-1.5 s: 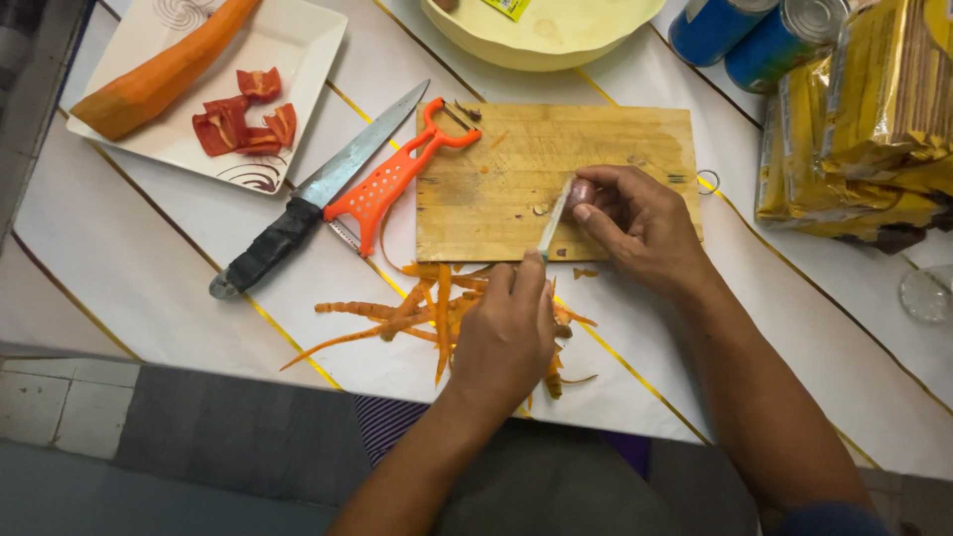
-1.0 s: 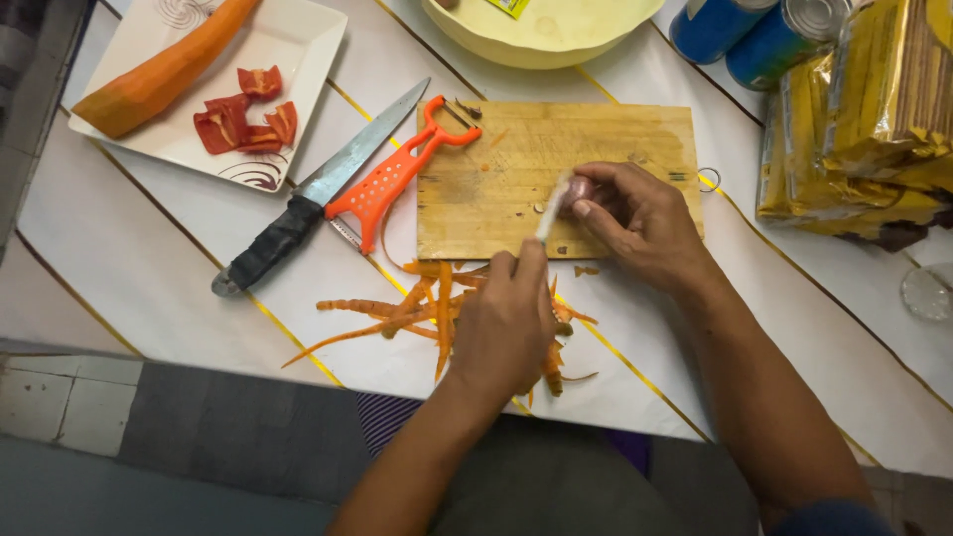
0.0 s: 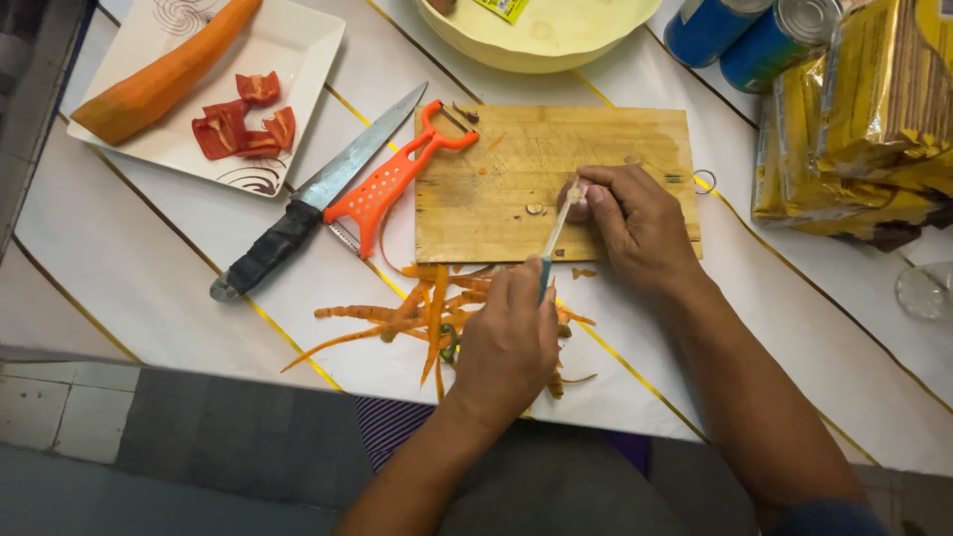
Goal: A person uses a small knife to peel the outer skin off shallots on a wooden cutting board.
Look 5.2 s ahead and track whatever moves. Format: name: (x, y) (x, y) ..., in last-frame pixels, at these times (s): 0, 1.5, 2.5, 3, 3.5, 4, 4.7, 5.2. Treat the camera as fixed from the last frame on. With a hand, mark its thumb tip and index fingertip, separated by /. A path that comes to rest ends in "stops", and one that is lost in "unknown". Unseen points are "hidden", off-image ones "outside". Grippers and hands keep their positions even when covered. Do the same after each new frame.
small paring knife with blue handle: (546, 258) (548, 251) (528, 234) (495, 243) (489, 249) (476, 249) (529, 282) (449, 282)
round purple shallot: (578, 198) (578, 198) (568, 206) (568, 206) (631, 169) (629, 184) (635, 180) (639, 171)
left hand: (551, 291)/(540, 264) (546, 288)/(544, 256) (529, 269)/(523, 247) (503, 274)/(489, 241) (490, 284)/(477, 244) (476, 275)/(459, 244) (515, 316)/(521, 277) (438, 306)/(431, 274)
right hand: (594, 188)/(577, 171) (577, 208)/(570, 173) (570, 212)/(567, 175) (571, 219)/(566, 174) (650, 175)/(653, 141) (645, 162)/(638, 171) (660, 158)/(648, 166) (635, 177)/(658, 153)

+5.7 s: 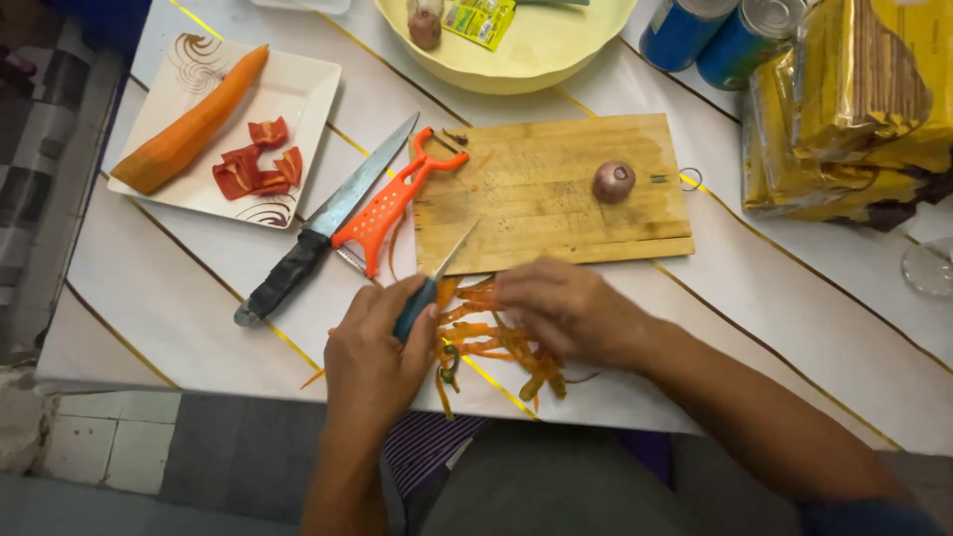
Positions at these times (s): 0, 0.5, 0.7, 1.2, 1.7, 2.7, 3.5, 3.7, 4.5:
small paring knife with blue handle: (433, 280) (473, 313) (395, 327) (393, 290) (338, 277) (363, 280) (376, 279) (382, 278) (403, 260)
reddish-purple shallot: (424, 30) (424, 30) (424, 30) (424, 30) (424, 30) (423, 39) (536, 194) (541, 233) (550, 238)
left hand: (430, 308)/(421, 277) (462, 343)/(470, 314) (388, 356)/(388, 326) (397, 317)/(379, 289) (342, 309)/(324, 287) (365, 310)/(353, 293) (378, 308)/(357, 283) (391, 303)/(370, 276) (406, 298)/(393, 262)
right hand: (512, 312)/(493, 299) (499, 294)/(503, 287) (523, 267)/(535, 266) (524, 241)/(510, 251) (555, 131)/(558, 116) (424, 39)/(429, 34) (527, 222)/(520, 172) (534, 267)/(531, 211) (556, 251)/(550, 219)

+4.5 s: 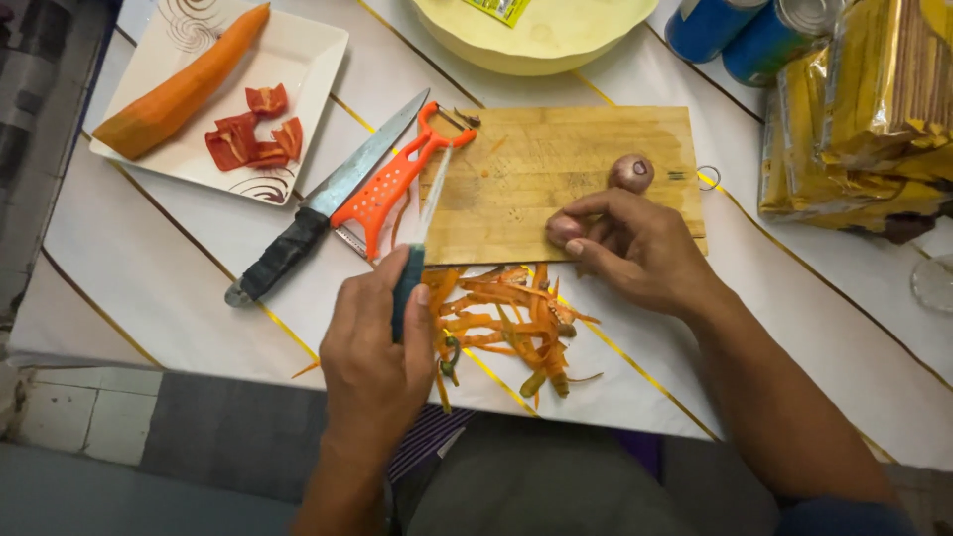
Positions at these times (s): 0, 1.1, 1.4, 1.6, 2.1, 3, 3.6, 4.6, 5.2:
small paring knife with blue handle: (417, 246) (486, 274) (507, 278) (515, 280) (514, 279) (522, 274) (519, 267) (524, 266) (497, 248)
reddish-purple shallot: (566, 229) (549, 229) (546, 229) (542, 228) (538, 232) (541, 231) (541, 229) stops
left hand: (418, 286)/(406, 247) (484, 306)/(478, 267) (508, 310)/(502, 268) (516, 310)/(511, 268) (515, 314)/(507, 273) (524, 312)/(517, 273) (525, 300)/(515, 262) (533, 301)/(522, 262) (506, 274)/(494, 245)
right hand: (572, 243)/(567, 210) (547, 250)/(552, 209) (540, 250)/(551, 207) (540, 241)/(546, 216) (534, 248)/(547, 218) (538, 244)/(549, 213) (531, 241)/(542, 210) (542, 236)/(551, 208) (545, 227)/(548, 200)

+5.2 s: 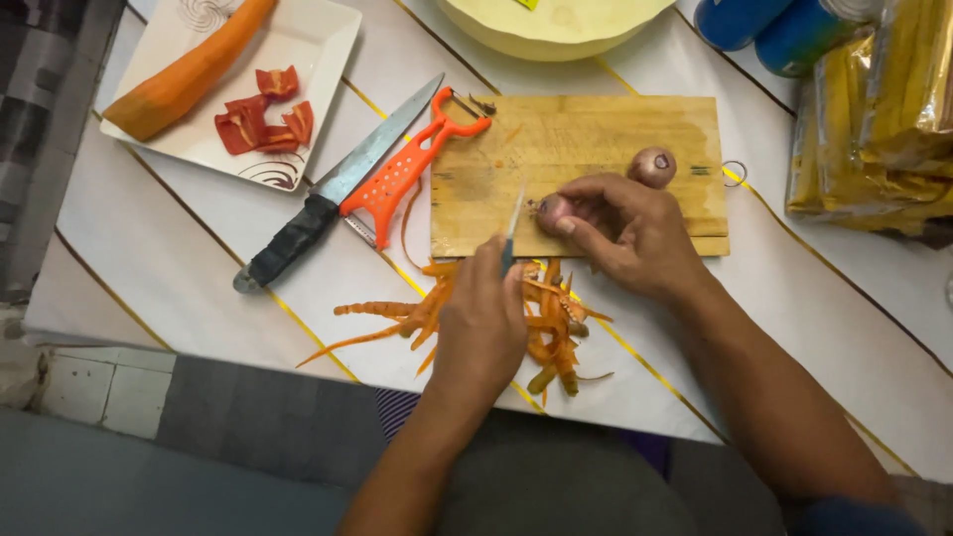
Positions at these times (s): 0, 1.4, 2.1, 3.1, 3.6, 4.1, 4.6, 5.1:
small paring knife with blue handle: (509, 240) (530, 273) (489, 255) (508, 254) (517, 265) (514, 264) (561, 272) (562, 271)
reddish-purple shallot: (555, 214) (557, 219) (556, 217) (556, 216) (556, 225) (586, 222) (588, 218) (595, 214)
left hand: (518, 267)/(506, 236) (536, 307)/(526, 270) (498, 282)/(485, 249) (514, 278)/(505, 247) (525, 293)/(512, 259) (518, 293)/(506, 257) (567, 310)/(555, 267) (568, 309)/(559, 268)
right hand: (560, 219)/(564, 191) (557, 230)/(562, 199) (562, 221)/(564, 188) (559, 223)/(578, 176) (587, 208)/(562, 191) (572, 232)/(583, 196) (581, 231)/(593, 200) (585, 232)/(595, 204)

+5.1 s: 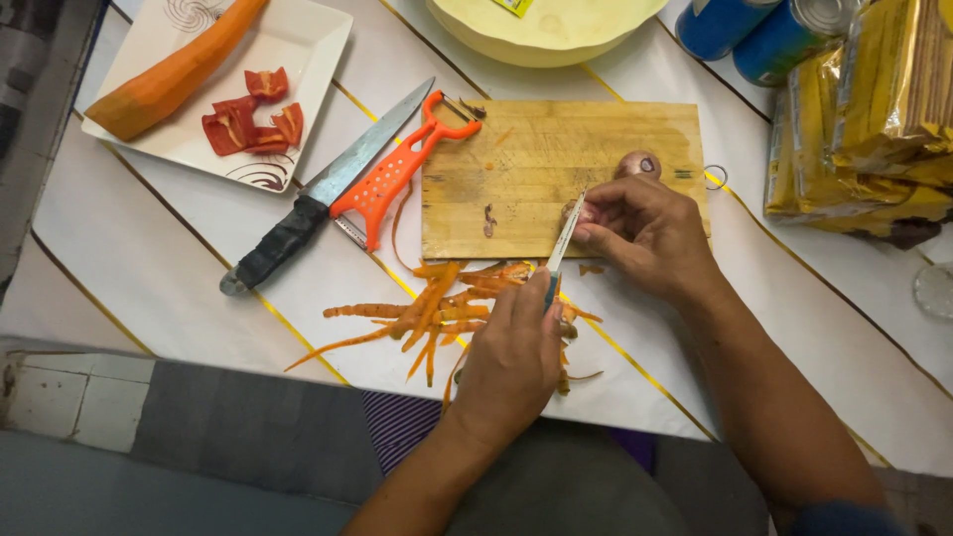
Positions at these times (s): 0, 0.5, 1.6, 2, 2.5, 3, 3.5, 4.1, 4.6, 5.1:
small paring knife with blue handle: (552, 270) (558, 244) (527, 264) (537, 269) (552, 258) (547, 237) (534, 264) (537, 257) (457, 270) (435, 263)
left hand: (559, 307)/(550, 266) (565, 277)/(554, 242) (538, 294)/(523, 256) (545, 302)/(529, 265) (562, 292)/(546, 255) (553, 265)/(542, 248) (538, 294)/(524, 262) (545, 289)/(530, 260) (465, 307)/(449, 268) (432, 303)/(422, 267)
right hand: (574, 232)/(583, 205) (567, 229)/(580, 201) (579, 219)/(582, 192) (564, 225)/(574, 180) (574, 217)/(578, 186) (576, 219)/(578, 187) (576, 204)/(569, 179) (576, 215)/(577, 184) (569, 234)/(561, 182) (566, 231)/(571, 186)

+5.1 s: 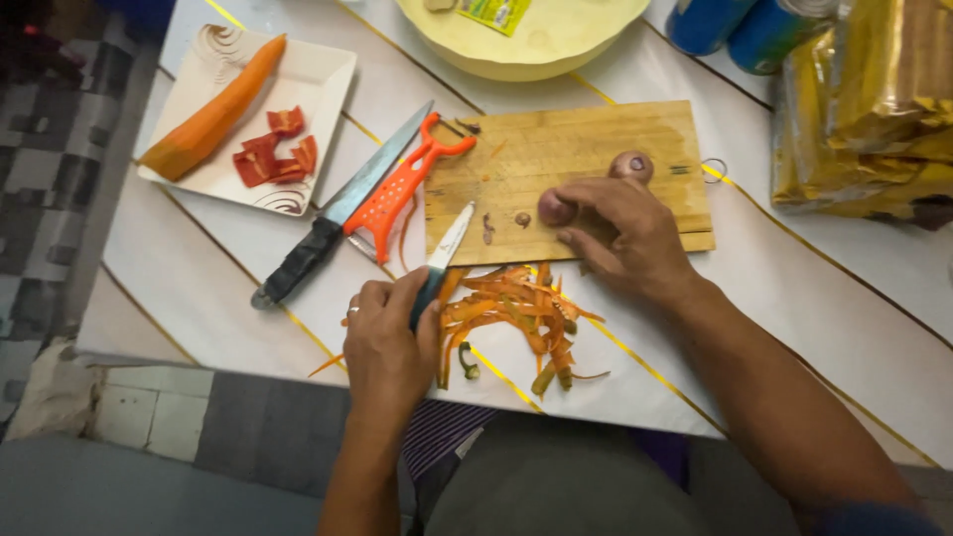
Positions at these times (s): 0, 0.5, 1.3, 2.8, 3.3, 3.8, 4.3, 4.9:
small paring knife with blue handle: (436, 270) (428, 275) (433, 276) (518, 265) (517, 264) (503, 261) (509, 261) (501, 262)
reddish-purple shallot: (557, 207) (548, 209) (544, 215) (537, 216) (535, 217) (538, 220) (539, 219) (530, 208)
left hand: (436, 307)/(424, 274) (427, 295)/(413, 264) (452, 299)/(425, 262) (522, 300)/(516, 266) (519, 297)/(516, 264) (509, 290)/(503, 258) (516, 289)/(509, 259) (507, 293)/(499, 259)
right hand: (555, 231)/(555, 189) (548, 239)/(548, 197) (543, 240)/(546, 195) (529, 235)/(535, 206) (538, 233)/(549, 205) (525, 242)/(537, 209) (532, 236)/(540, 210) (530, 223)/(525, 187)

